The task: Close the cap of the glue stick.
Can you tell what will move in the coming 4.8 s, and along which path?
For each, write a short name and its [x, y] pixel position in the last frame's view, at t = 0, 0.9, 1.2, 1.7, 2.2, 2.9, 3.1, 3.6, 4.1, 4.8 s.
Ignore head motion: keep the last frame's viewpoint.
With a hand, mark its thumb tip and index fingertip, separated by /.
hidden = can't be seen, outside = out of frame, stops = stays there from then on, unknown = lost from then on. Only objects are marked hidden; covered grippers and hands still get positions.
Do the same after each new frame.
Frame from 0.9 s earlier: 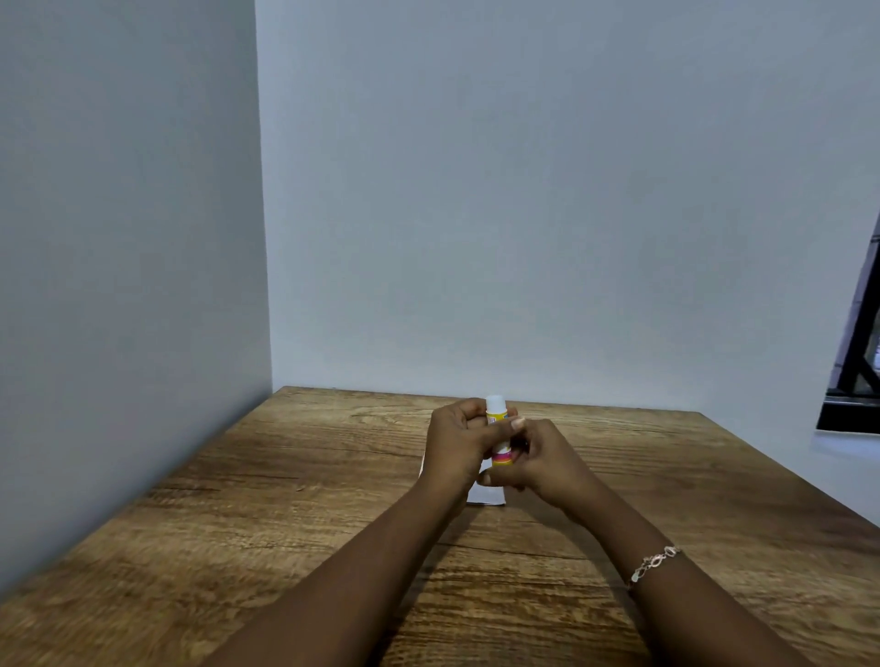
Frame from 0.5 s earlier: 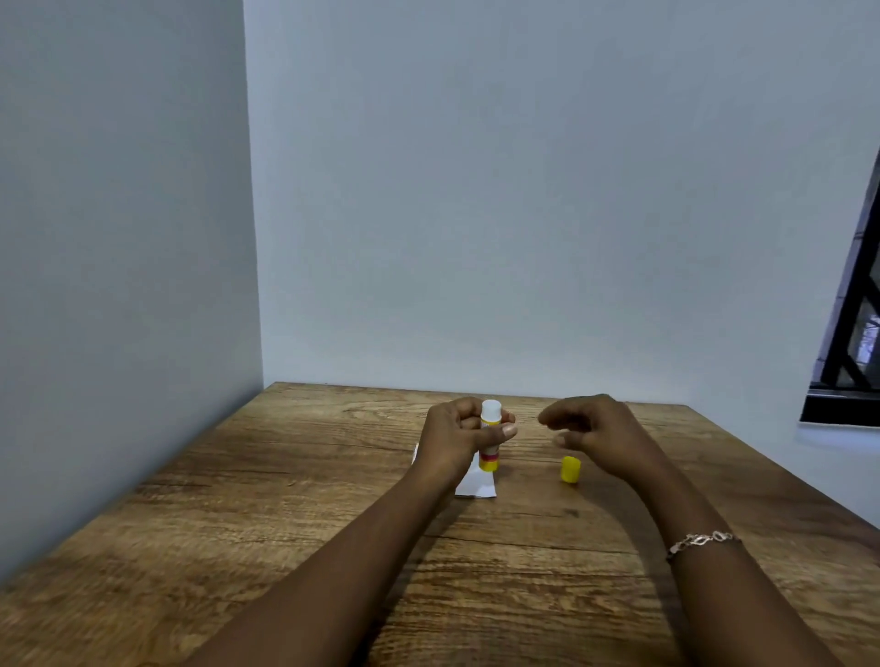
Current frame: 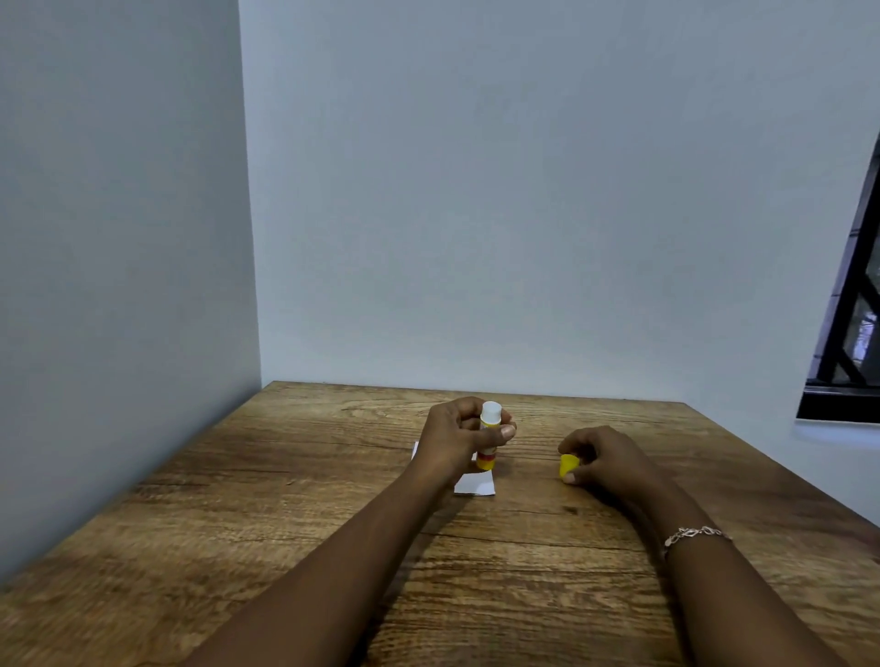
glue stick tube: [488, 436] [468, 428] [469, 427] [478, 421] [495, 425] [487, 424] [467, 432] [480, 436] [490, 422] [524, 418]
yellow glue stick cap: [568, 466] [505, 420] [504, 417] [509, 414] [517, 422] [505, 424] [491, 426] [503, 434] [509, 426] [540, 387]
left hand: [513, 431]/[510, 420] [491, 443]/[478, 419] [496, 438]/[483, 423] [499, 429]/[491, 416] [507, 429]/[504, 410] [490, 426]/[491, 416] [472, 434]/[472, 440] [487, 433]/[479, 427] [477, 444]/[485, 423] [516, 440]/[487, 406]
right hand: [566, 481]/[560, 451] [502, 434]/[496, 415] [504, 430]/[491, 412] [501, 423]/[494, 405] [512, 394]/[524, 438] [500, 401]/[515, 449] [486, 430]/[484, 420] [493, 429]/[506, 450] [507, 401]/[512, 450] [515, 403]/[526, 411]

